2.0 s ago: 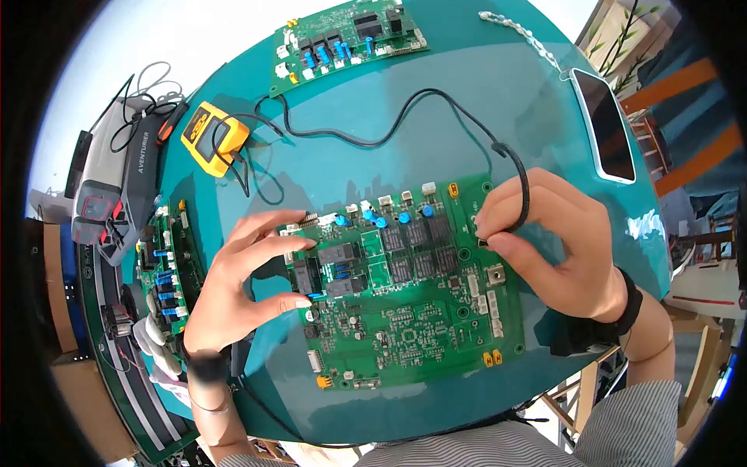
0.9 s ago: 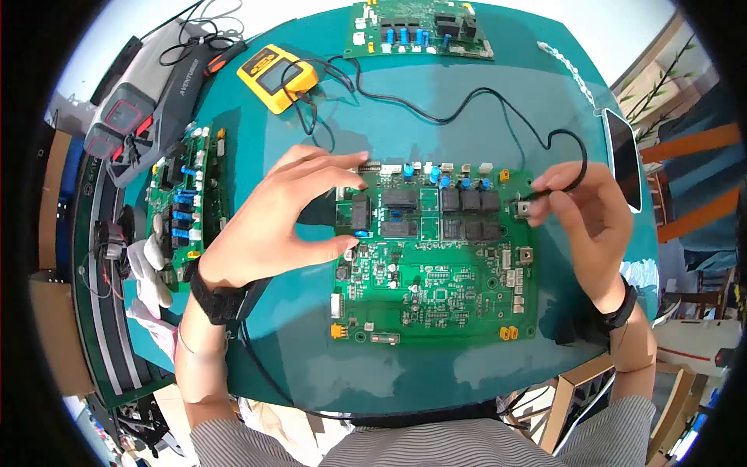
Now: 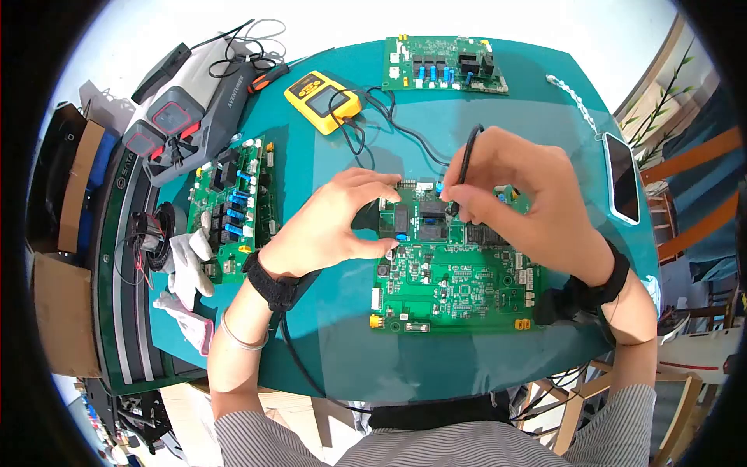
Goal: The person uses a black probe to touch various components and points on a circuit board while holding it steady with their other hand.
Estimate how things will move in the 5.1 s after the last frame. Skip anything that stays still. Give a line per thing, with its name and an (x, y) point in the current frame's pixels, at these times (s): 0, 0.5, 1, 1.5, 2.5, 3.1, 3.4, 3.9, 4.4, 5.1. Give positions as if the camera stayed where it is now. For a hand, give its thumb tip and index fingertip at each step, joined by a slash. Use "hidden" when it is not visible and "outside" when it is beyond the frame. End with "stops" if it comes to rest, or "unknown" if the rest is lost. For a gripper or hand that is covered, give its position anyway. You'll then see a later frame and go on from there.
large green circuit board: (453, 257) (457, 234) (453, 230) stops
black probe with cable: (453, 208) (446, 213) (433, 214) (431, 214) (438, 210) (432, 221) (435, 216) (436, 213) (433, 219) (435, 212)
left hand: (386, 249)/(398, 203) (379, 228)/(383, 182) (380, 223)/(386, 180) stops
right hand: (454, 194)/(466, 182) (446, 214)/(461, 202) (433, 216)/(445, 200) (430, 220)/(444, 206) (439, 211)/(452, 206) (427, 224)/(436, 218) (432, 215)/(439, 212) (439, 212)/(439, 212) (430, 223)/(438, 221) (432, 218)/(436, 213)

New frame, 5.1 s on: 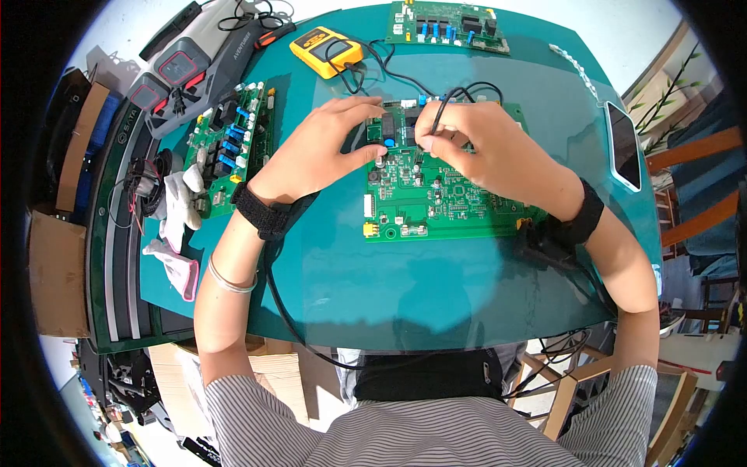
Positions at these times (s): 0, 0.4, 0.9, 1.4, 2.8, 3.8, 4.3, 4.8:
black probe with cable: (428, 139) (432, 137) (435, 138) (436, 142) (419, 211) (415, 215) (413, 224) (404, 221)
right hand: (425, 145)/(430, 142) (426, 140)/(431, 137) (433, 143)/(437, 140) (432, 145)/(437, 147) (421, 218)/(430, 206) (420, 229)/(416, 220) (417, 231)/(415, 225) (421, 237)/(401, 223)

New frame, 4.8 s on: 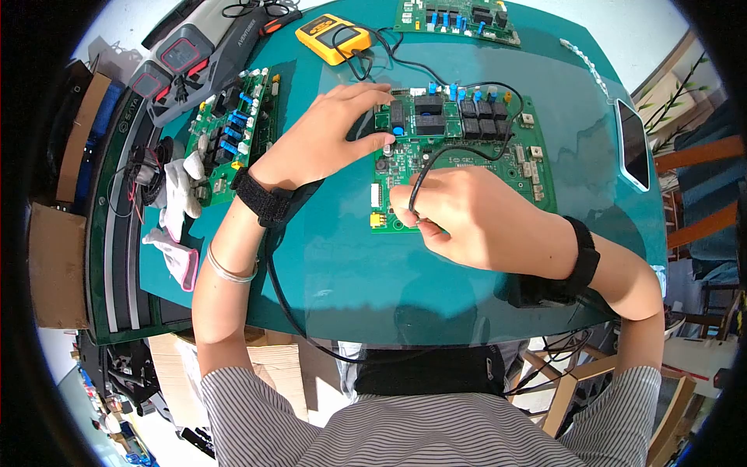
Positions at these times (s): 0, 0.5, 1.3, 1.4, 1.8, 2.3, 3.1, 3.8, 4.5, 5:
large green circuit board: (458, 156) (459, 156) (459, 157) (459, 158) (461, 158) (452, 131) (451, 115) stops
black probe with cable: (412, 211) (419, 209) (416, 219) (417, 220) (415, 227) (447, 184) (494, 149) (498, 146) (491, 146) (487, 152)
left hand: (382, 140)/(393, 100) (384, 142)/(393, 100) (383, 140)/(394, 100) (383, 140)/(394, 101) (384, 141)/(393, 102) (378, 128)/(365, 100) (385, 151)/(358, 125) (394, 163)/(404, 101) (392, 161)/(396, 119) (396, 168)/(397, 127)
right hand: (429, 228)/(409, 213) (431, 226)/(424, 219) (429, 225)/(419, 220) (430, 228)/(417, 221) (430, 234)/(409, 220) (454, 192)/(438, 184) (489, 160)/(487, 156) (491, 161)/(493, 156) (473, 148)/(479, 155) (479, 164)/(477, 158)

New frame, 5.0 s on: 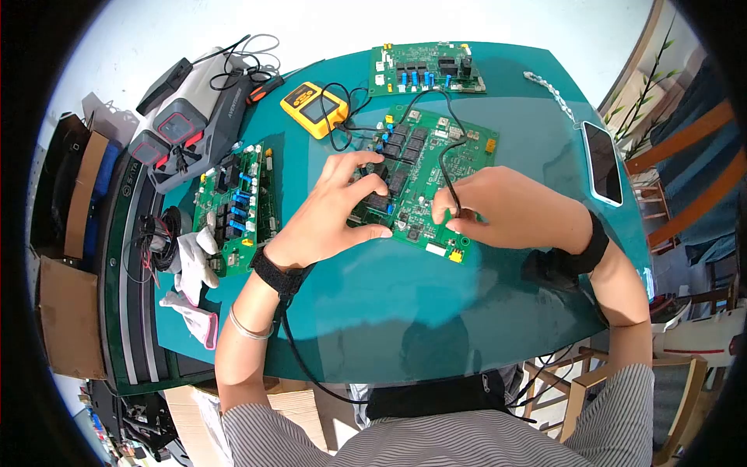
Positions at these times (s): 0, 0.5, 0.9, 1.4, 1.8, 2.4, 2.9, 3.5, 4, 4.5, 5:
black probe with cable: (458, 214) (445, 226) (454, 205) (459, 210) (460, 210) (457, 217) (455, 213) (456, 214) (456, 210) (452, 177) (448, 176)
right hand: (452, 226)/(450, 220) (439, 246)/(440, 239) (453, 217)/(452, 208) (457, 219)/(458, 212) (458, 217)/(462, 213) (447, 217)/(460, 213) (454, 219)/(458, 213) (453, 223)/(460, 219) (451, 214)/(458, 209) (444, 186)/(449, 180) (437, 183)/(435, 175)

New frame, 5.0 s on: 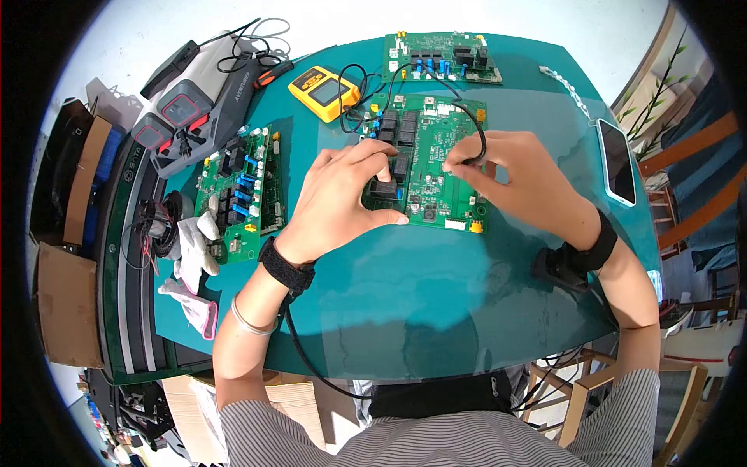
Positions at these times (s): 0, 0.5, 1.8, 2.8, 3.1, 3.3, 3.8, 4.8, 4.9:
large green circuit board: (426, 161) (425, 161) (430, 163) (405, 163) (406, 163) (416, 166) stops
black probe with cable: (467, 163) (461, 210) (477, 251) (507, 195) (515, 193) (527, 193) (513, 217) stops
left hand: (394, 220)/(376, 185) (395, 219)/(376, 183) (398, 226)/(385, 195) (403, 226)/(382, 203) (399, 223)/(384, 202) (403, 224)/(398, 204) (408, 215)/(407, 204) stops
right hand: (455, 170)/(453, 162) (461, 220)/(459, 206) (481, 254)/(474, 246) (497, 201)/(500, 196) (503, 194)/(507, 187) (512, 196)/(520, 192) (502, 217)/(512, 210) stops

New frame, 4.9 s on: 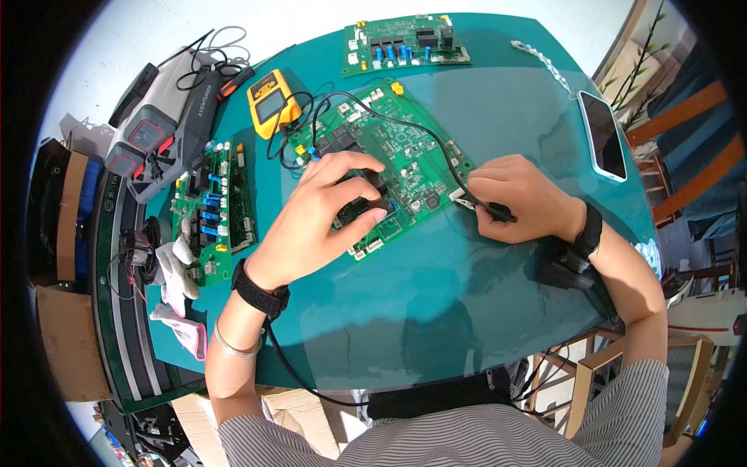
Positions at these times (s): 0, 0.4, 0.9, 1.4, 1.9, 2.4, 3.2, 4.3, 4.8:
black probe with cable: (490, 209) (492, 211) (490, 209) (494, 202) (491, 187) (497, 178) (499, 168) (493, 179) (493, 183)
right hand: (480, 211)/(485, 200) (482, 213)/(488, 202) (480, 214)/(484, 200) (482, 209)/(498, 198) (475, 196)/(495, 189) (482, 182)/(501, 183) (474, 169)/(484, 170) (472, 181)/(494, 181) (472, 191)/(490, 184)

